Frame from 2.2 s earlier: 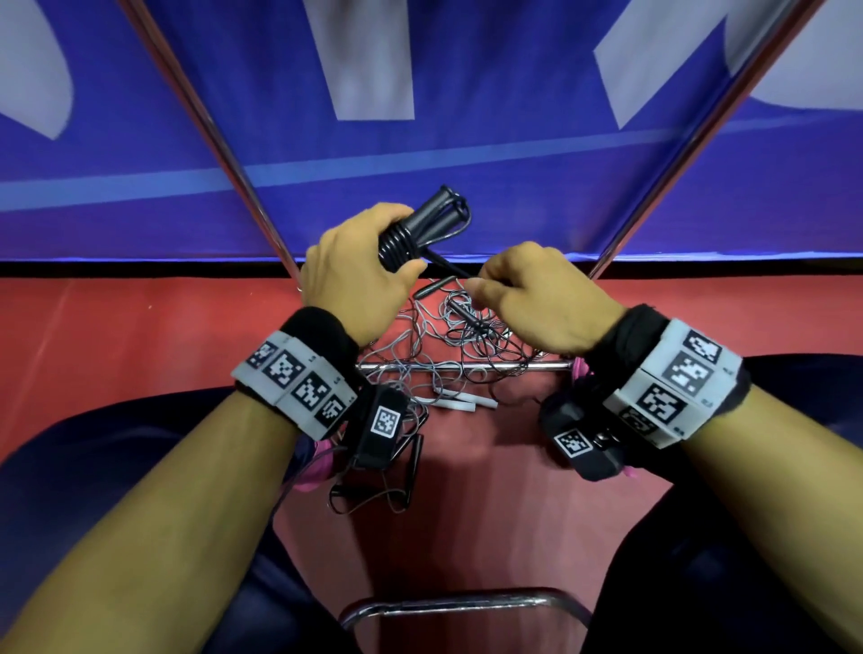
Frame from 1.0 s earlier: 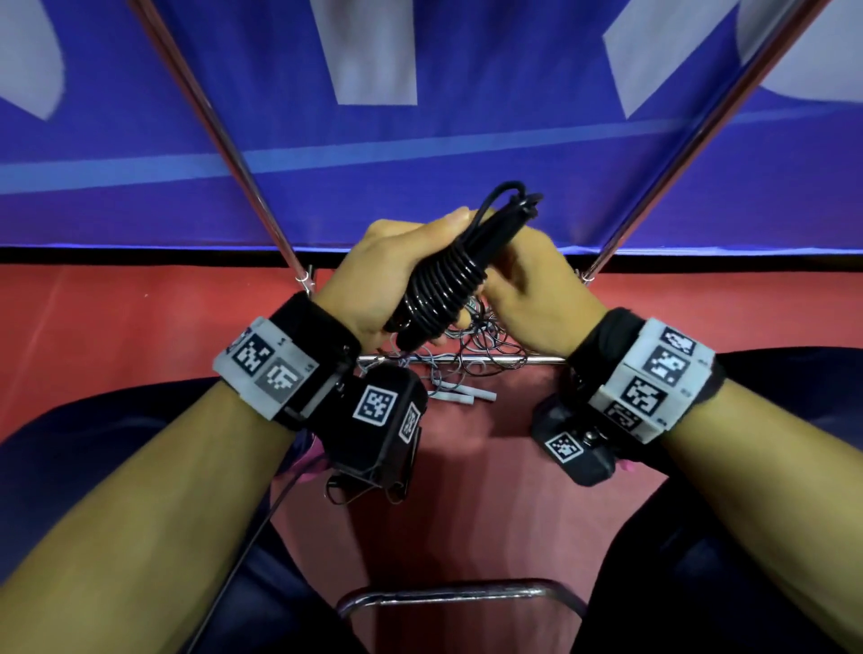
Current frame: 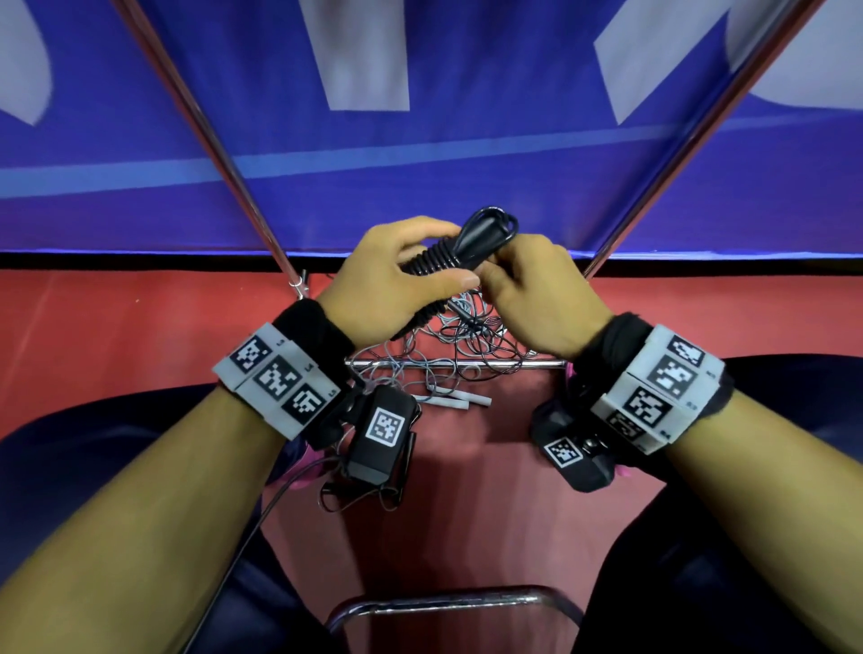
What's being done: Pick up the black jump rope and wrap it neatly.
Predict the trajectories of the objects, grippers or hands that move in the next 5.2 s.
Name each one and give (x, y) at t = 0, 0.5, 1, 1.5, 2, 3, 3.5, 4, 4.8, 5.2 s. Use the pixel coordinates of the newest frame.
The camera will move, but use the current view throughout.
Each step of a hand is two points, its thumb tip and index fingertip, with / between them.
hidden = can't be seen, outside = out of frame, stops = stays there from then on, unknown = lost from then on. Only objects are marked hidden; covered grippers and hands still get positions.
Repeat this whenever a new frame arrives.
black jump rope: (442, 259) (430, 245) (406, 228) (420, 250) (476, 332) (420, 285) (423, 286) (431, 270) (436, 271) (464, 331)
left hand: (476, 281)/(470, 240) (458, 262)/(445, 233) (427, 242)/(405, 228) (430, 267)/(421, 240) (505, 331)/(472, 333) (470, 243)/(446, 275) (461, 246)/(460, 243) (466, 282)/(459, 251) (463, 287)/(458, 255) (478, 346)/(456, 332)
right hand: (481, 265)/(493, 291) (472, 256)/(483, 282) (458, 261)/(475, 264) (455, 280)/(469, 272) (471, 320)/(516, 285) (470, 242)/(446, 251) (457, 258)/(472, 264) (467, 274)/(465, 277) (468, 292)/(472, 283) (463, 341)/(496, 311)

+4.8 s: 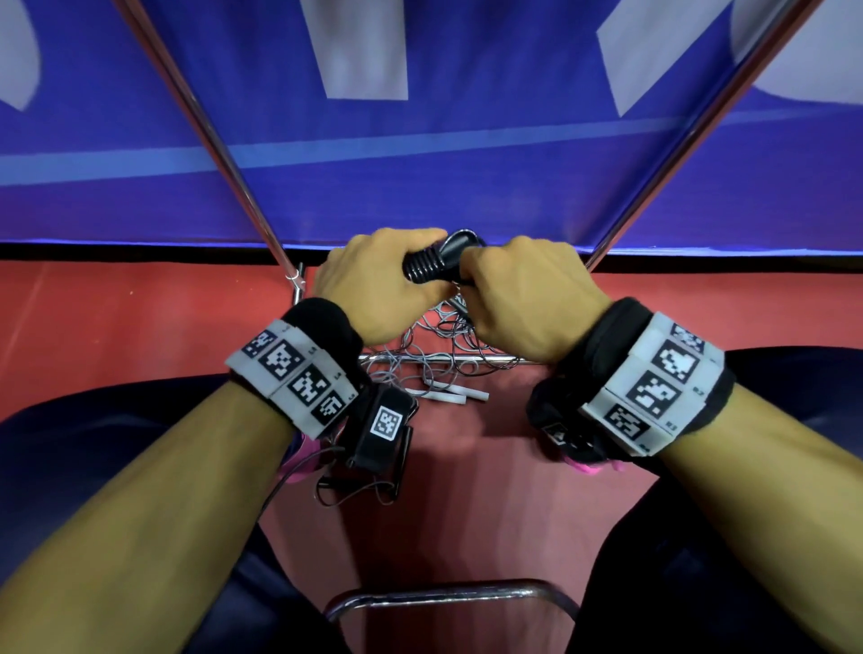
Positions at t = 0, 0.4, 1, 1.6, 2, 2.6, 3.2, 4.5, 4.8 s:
black jump rope: (434, 263) (462, 324) (439, 291) (424, 275) (446, 282) (441, 253) (470, 224) (448, 225) (462, 222)
left hand: (461, 279)/(457, 247) (476, 340)/(454, 325) (456, 228)/(443, 297) (445, 199)/(445, 268) (436, 212)/(447, 269) (403, 199)/(438, 252) (390, 232)/(382, 214) (390, 231)/(399, 235) (391, 196)/(371, 228)
right hand: (467, 285)/(471, 275) (461, 334)/(494, 304) (538, 214)/(515, 196) (466, 238)/(454, 242) (463, 224)/(482, 270) (486, 196)/(495, 243) (528, 180)/(526, 217) (495, 172)/(504, 209) (509, 148)/(507, 207)

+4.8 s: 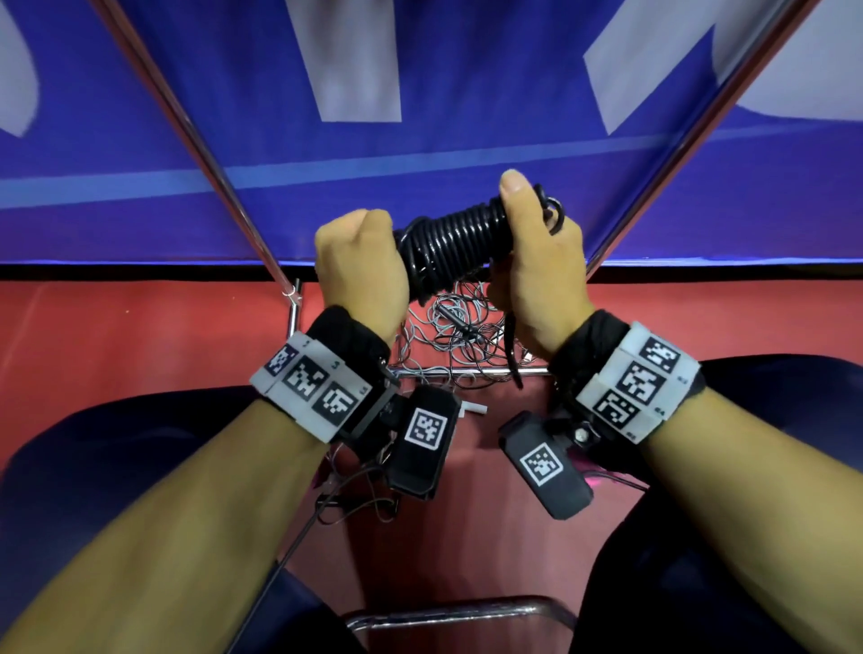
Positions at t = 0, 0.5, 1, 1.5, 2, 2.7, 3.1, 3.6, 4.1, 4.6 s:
black jump rope: (456, 245) (456, 243) (438, 262) (443, 295) (440, 286) (499, 352) (499, 338) (434, 300) (453, 305) (439, 314)
left hand: (386, 221)/(366, 252) (384, 191)/(380, 218) (384, 237)/(387, 263) (475, 344)/(460, 276) (461, 314)/(439, 290) (531, 360)/(481, 347) (499, 293)/(456, 342) (424, 228)/(447, 260) (447, 223)/(477, 263) (431, 221)/(480, 255)
right hand: (501, 174)/(500, 230) (503, 204)/(497, 256) (471, 214)/(481, 261) (432, 257)/(438, 304) (455, 293)/(460, 312) (478, 331)/(512, 319) (474, 292)/(513, 299) (478, 252)/(500, 279) (462, 255)/(498, 276) (439, 254)/(476, 248)

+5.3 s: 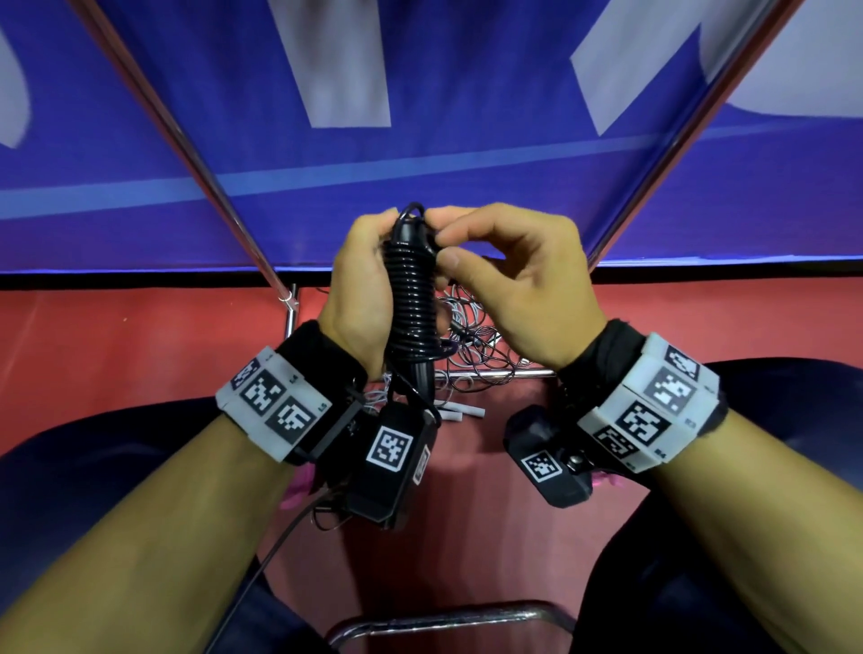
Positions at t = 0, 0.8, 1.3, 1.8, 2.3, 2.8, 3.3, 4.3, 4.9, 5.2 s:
black jump rope: (411, 299) (418, 310) (423, 314) (423, 314) (423, 310) (430, 271) (432, 279) (439, 278) (426, 264) (433, 278)
left hand: (397, 209)/(469, 226) (412, 222)/(459, 256) (459, 236)/(459, 258) (467, 253)/(460, 252) (453, 228)/(444, 251) (459, 275)/(450, 262) (454, 294)/(444, 259) (447, 291)/(434, 284) (421, 286)/(414, 271) (431, 302)/(423, 291)
right hand: (444, 257)/(441, 250) (441, 251)/(441, 238) (447, 261)/(467, 260) (451, 260)/(466, 225) (451, 253)/(474, 226) (432, 240)/(477, 280) (451, 272)/(466, 313) (432, 277)/(482, 319) (426, 282)/(468, 314) (429, 299)/(473, 329)

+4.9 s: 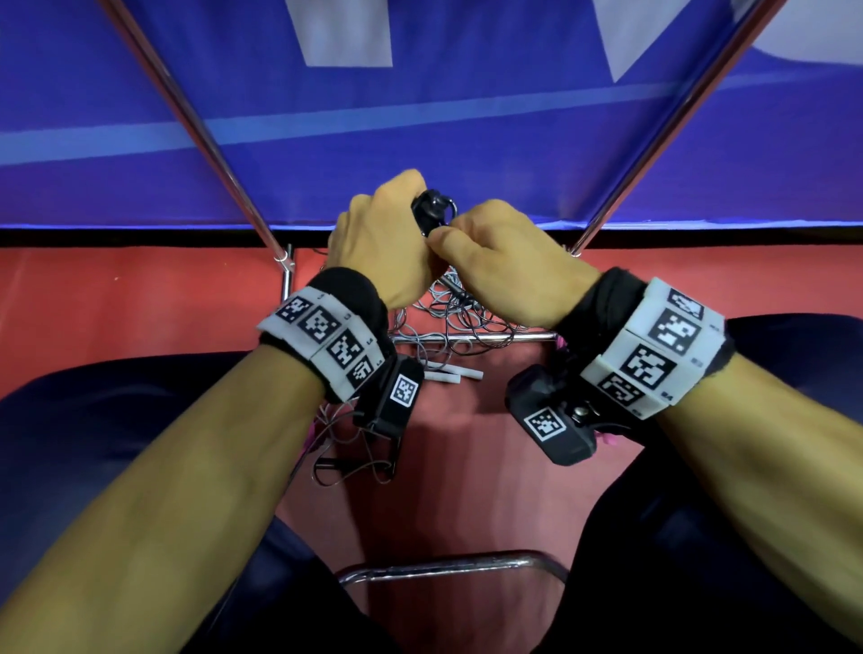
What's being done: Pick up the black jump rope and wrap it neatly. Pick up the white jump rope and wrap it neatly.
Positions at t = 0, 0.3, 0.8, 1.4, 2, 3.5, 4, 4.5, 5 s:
black jump rope: (431, 212) (440, 227) (448, 274) (352, 193) hidden hidden hidden hidden hidden
left hand: (426, 238)/(419, 220) (436, 253)/(427, 243) (476, 234)/(469, 206) (381, 9)/(387, 35) unknown
right hand: (432, 231)/(476, 263) (435, 249)/(481, 280) (460, 192)/(483, 219) outside unknown

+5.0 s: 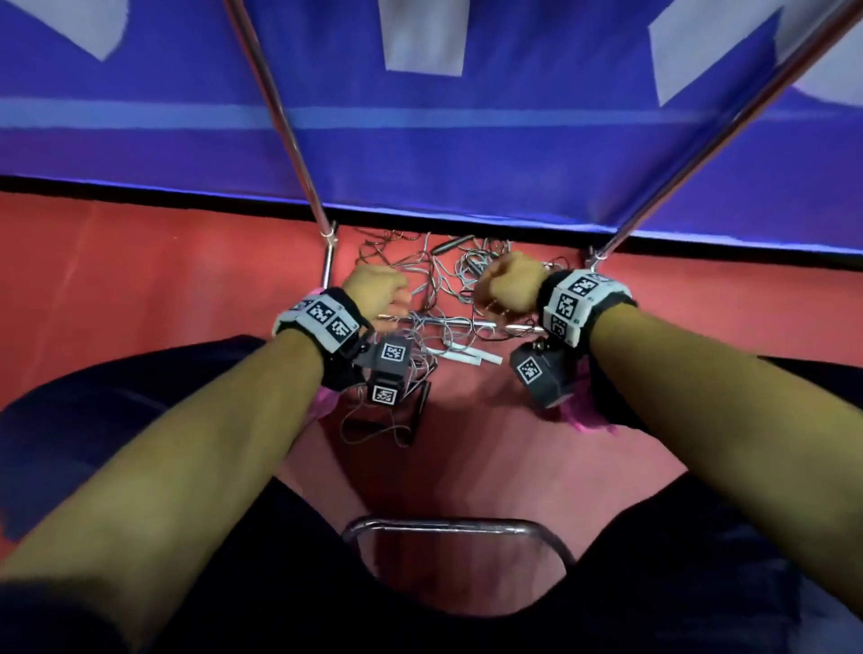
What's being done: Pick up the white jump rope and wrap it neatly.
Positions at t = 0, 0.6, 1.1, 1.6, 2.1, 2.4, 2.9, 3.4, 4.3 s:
grey-white jump rope with black handles: (415, 378) (404, 348) (418, 326) (481, 186) hidden hidden outside hidden (624, 82)
left hand: (409, 281)/(412, 282) (388, 363)/(386, 323) (401, 316)/(402, 316) (464, 133)/(460, 144) outside (454, 52)/(452, 47) (553, 163)/(540, 208) outside outside/(490, 23)
right hand: (482, 298)/(480, 306) (443, 343)/(438, 336) (460, 326)/(454, 319) (423, 278)/(437, 193) outside outside unknown

